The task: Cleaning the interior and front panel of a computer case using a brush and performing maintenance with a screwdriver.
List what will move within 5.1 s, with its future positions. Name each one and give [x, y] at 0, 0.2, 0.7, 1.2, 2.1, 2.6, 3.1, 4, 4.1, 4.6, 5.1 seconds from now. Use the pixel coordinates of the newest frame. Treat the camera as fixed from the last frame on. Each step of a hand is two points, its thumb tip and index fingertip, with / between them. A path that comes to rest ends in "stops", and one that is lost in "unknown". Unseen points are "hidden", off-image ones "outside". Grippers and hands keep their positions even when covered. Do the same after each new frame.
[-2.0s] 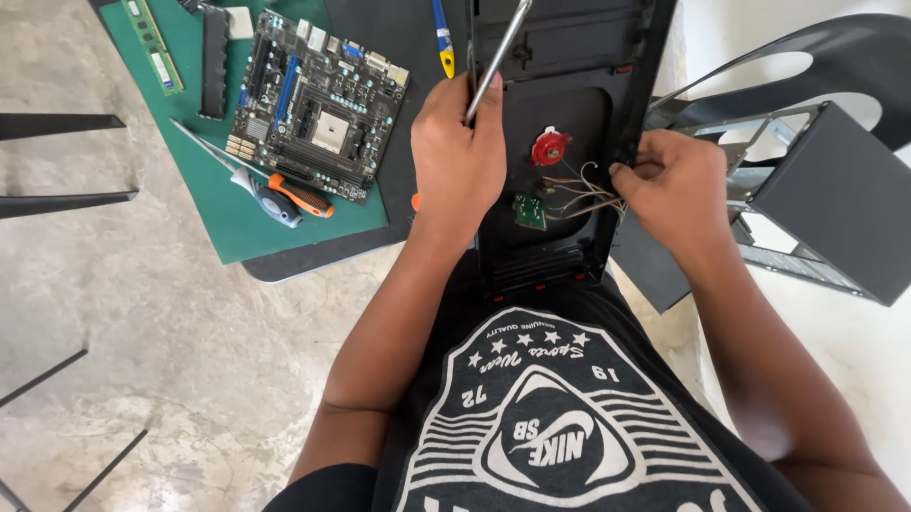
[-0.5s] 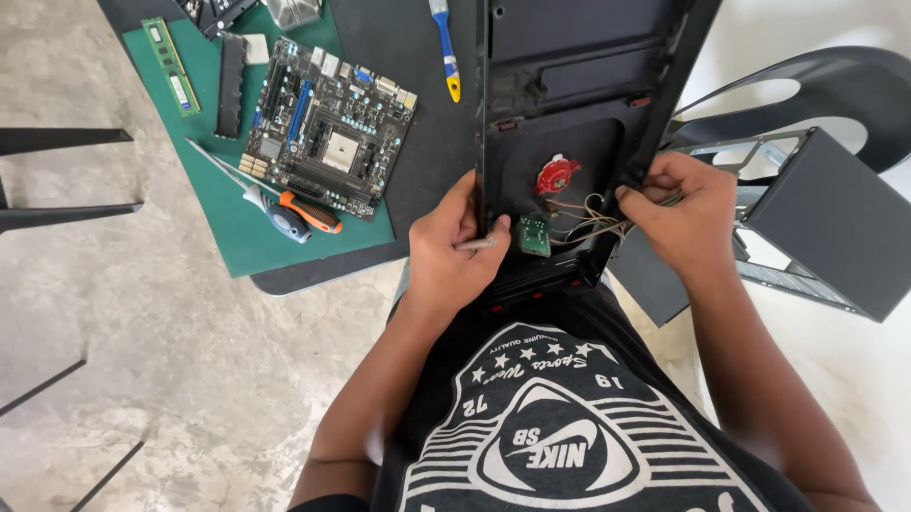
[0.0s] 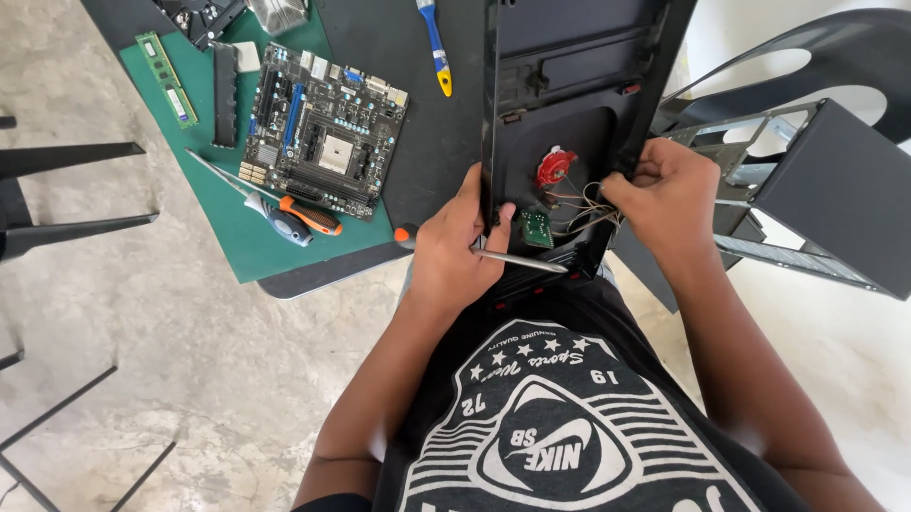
black computer case front panel: [569, 131] [554, 130] [528, 134] [513, 128] [510, 131] [575, 199] [564, 222] [541, 233] [537, 235] [511, 201] [518, 174]
long screwdriver with orange and black handle: [477, 252] [464, 259] [434, 223] [408, 218] [345, 114] [434, 149] [472, 173] [511, 173] [510, 170] [472, 134] [451, 168]
left hand: [502, 211]/[480, 165] [481, 227]/[462, 170] [451, 212]/[439, 219] [433, 203]/[418, 224] [440, 139]/[412, 139] [507, 190]/[441, 180] [517, 210]/[460, 187] [523, 212]/[553, 194] [519, 206]/[541, 193] [475, 158]/[477, 152] [465, 185]/[452, 182]
right hand: [622, 182]/[624, 169] [621, 186]/[626, 170] [611, 197]/[608, 175] [596, 210]/[594, 187] [680, 191]/[668, 162] [625, 255]/[629, 262] [597, 289]/[617, 291] [593, 322]/[580, 305] [594, 318]/[578, 304] [538, 306]/[535, 289] [575, 254]/[583, 250]

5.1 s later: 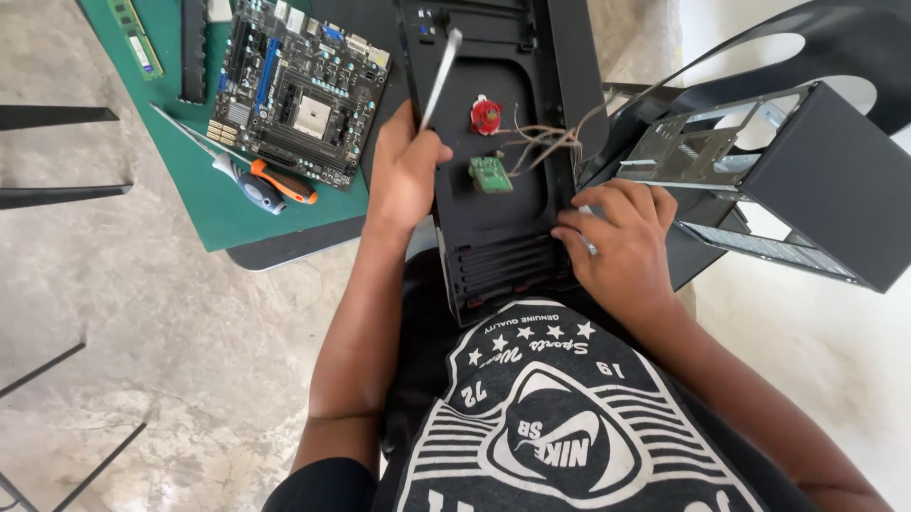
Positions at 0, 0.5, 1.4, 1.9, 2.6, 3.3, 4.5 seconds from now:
black computer case front panel: [495, 135] [508, 133] [535, 119] [536, 123] [559, 117] [555, 100] [537, 96]
long screwdriver with orange and black handle: [424, 125] [445, 133] [472, 136] [475, 137] [480, 152] [463, 146] [460, 177]
left hand: [438, 144]/[425, 140] [460, 154]/[451, 142] [492, 141]/[491, 131] [489, 140]/[491, 133] [495, 158]/[494, 121] [492, 161]/[491, 122] [480, 153]/[471, 168]
right hand: [553, 225]/[561, 221] [554, 233]/[539, 220] [552, 244]/[555, 225] [507, 236]/[504, 227] [508, 242]/[515, 230] [686, 67]/[614, 90] [539, 197]/[546, 196]

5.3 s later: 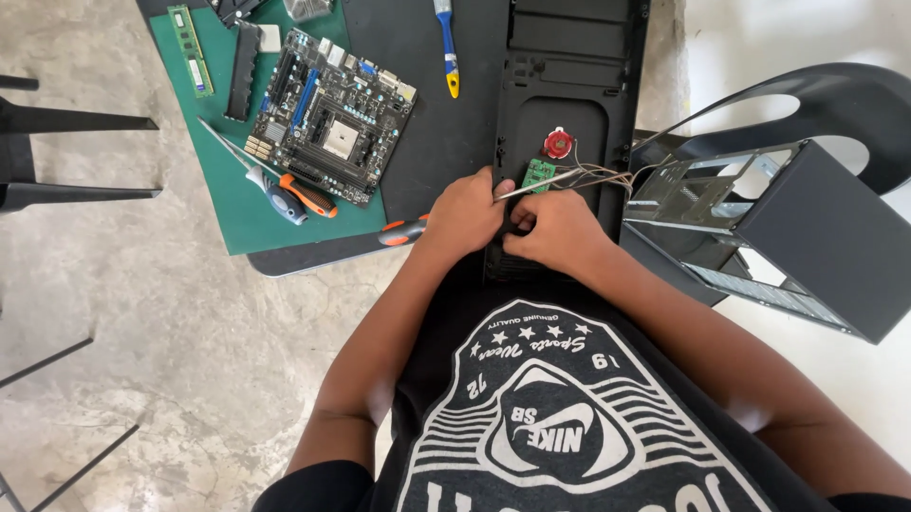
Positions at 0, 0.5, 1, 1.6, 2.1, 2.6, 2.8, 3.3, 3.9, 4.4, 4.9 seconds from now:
black computer case front panel: [565, 131] [564, 140] [551, 148] [548, 151] [543, 156] [539, 165] [541, 168] [534, 163] [551, 158] [544, 155] [551, 132]
long screwdriver with orange and black handle: [484, 203] [484, 212] [474, 223] [472, 222] [471, 224] [465, 235] [464, 238] [455, 252] [459, 245] [452, 257] [433, 234]
left hand: [508, 184]/[491, 195] [510, 191]/[492, 202] [507, 213]/[494, 190] [504, 216]/[486, 190] [492, 206]/[475, 191] [486, 213]/[474, 219] [488, 227]/[475, 215] [498, 266]/[484, 256] [497, 255]/[489, 233] [485, 262]/[478, 244] [465, 236]/[463, 197]
right hand: [501, 243]/[513, 224] [506, 247]/[514, 236] [514, 248]/[514, 239] [527, 249]/[524, 234] [493, 255]/[504, 239] [496, 263]/[502, 251] [492, 267]/[500, 254] [502, 258]/[500, 251] [531, 268]/[539, 253] [490, 270]/[501, 254] [482, 243]/[490, 231]

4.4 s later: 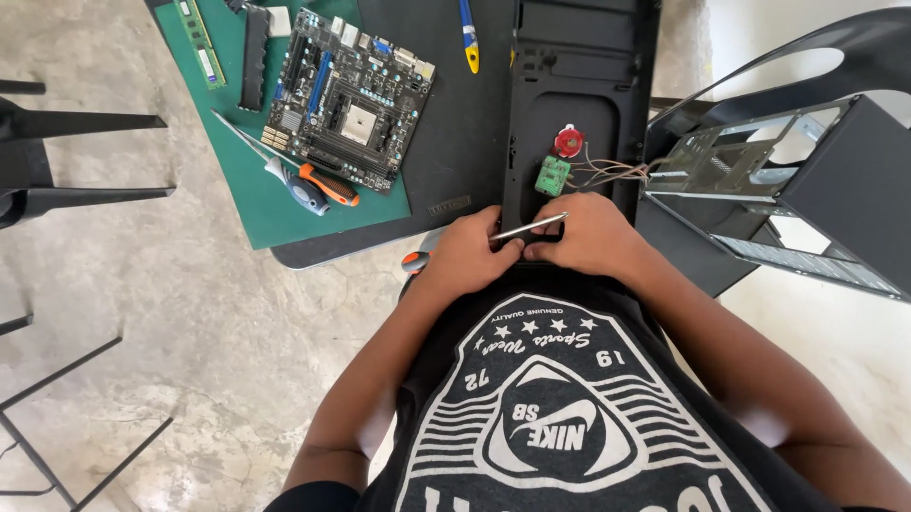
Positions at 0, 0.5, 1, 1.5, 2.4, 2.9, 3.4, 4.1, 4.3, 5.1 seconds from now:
black computer case front panel: [578, 128] [586, 103] [624, 122] [647, 158] [641, 198] [640, 202] [647, 198] [563, 203] [556, 206] [574, 204]
long screwdriver with orange and black handle: [484, 240] [464, 217] [484, 229] [512, 164] [523, 180] [519, 187] [524, 189] [457, 118] [454, 119] [496, 126]
left hand: [519, 244]/[510, 226] [498, 218]/[493, 178] [516, 235]/[507, 215] [529, 197]/[516, 185] [545, 193]/[564, 172] [550, 217]/[561, 178] [556, 225]/[562, 181] [494, 145]/[471, 151] [490, 155]/[490, 152] [539, 151]/[525, 141]
right hand: [524, 252]/[534, 235] [513, 224]/[522, 211] [563, 153]/[564, 140] [590, 138]/[602, 128] [609, 172]/[623, 168] [606, 177]/[623, 169] [616, 171]/[635, 170] [563, 135]/[581, 134] [553, 148]/[551, 143] [554, 148]/[580, 149]

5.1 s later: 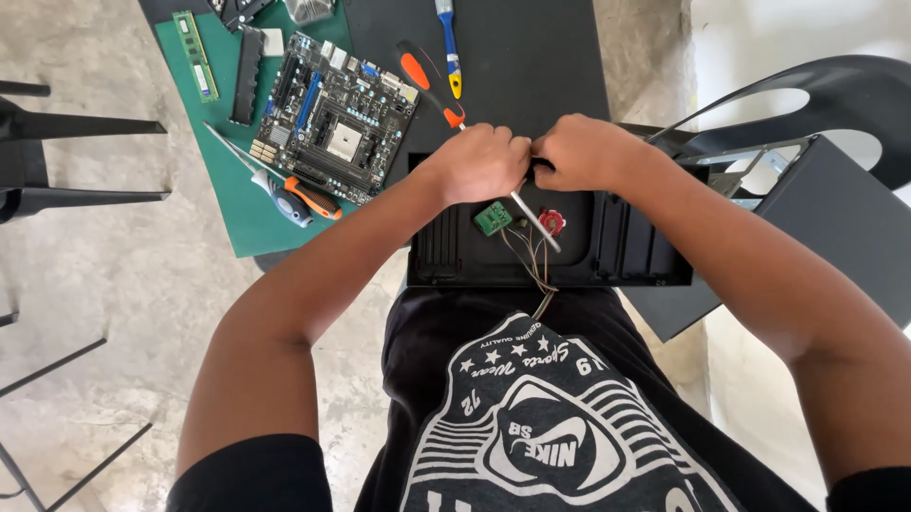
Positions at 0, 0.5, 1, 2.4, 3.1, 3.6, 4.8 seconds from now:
black computer case front panel: [549, 223] [556, 221] [550, 214] [552, 225] [563, 206] [634, 185] [630, 147]
long screwdriver with orange and black handle: [477, 146] [474, 145] [464, 166] [477, 160] [358, 173] [453, 107] [451, 99]
left hand: [517, 171]/[504, 162] [522, 166]/[510, 158] [514, 170]/[509, 155] [515, 183]/[502, 181] [379, 142]/[395, 155] [462, 106]/[452, 101] [467, 85]/[477, 77]
right hand: [531, 169]/[557, 171] [534, 157]/[558, 157] [537, 165]/[531, 148] [522, 156]/[533, 163] [552, 142]/[561, 138] [660, 109]/[671, 125] [704, 96]/[710, 120]

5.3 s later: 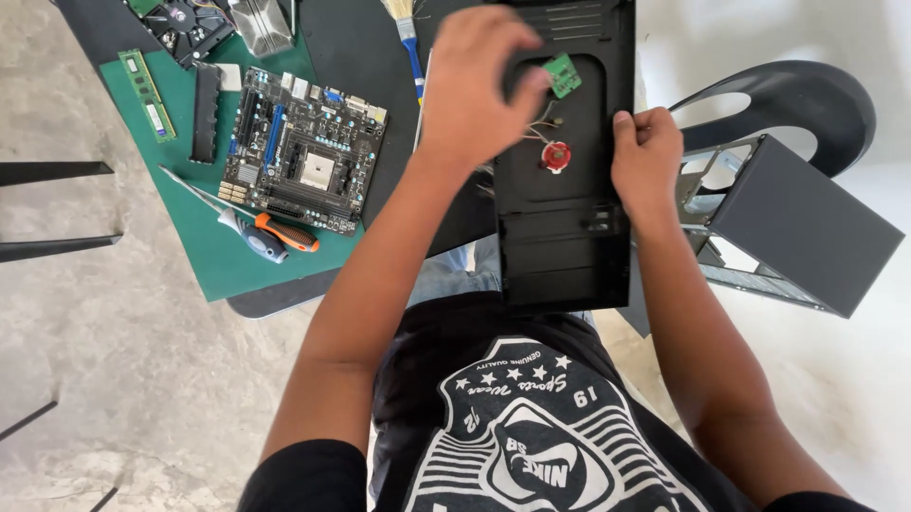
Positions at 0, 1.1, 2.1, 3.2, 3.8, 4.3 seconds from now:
black computer case front panel: [564, 151] [504, 170] [506, 164] [511, 168] [510, 157] [489, 151]
left hand: [525, 73]/[522, 49] [519, 67]/[527, 65] [459, 63]/[443, 46] [440, 89]/[451, 96] [483, 66]/[547, 25] [456, 54]/[509, 27]
right hand: [625, 116]/[631, 139] [549, 123]/[574, 73] [543, 79]/[537, 42] [555, 96]/[543, 56] [549, 98]/[541, 41] [539, 153]/[566, 113]

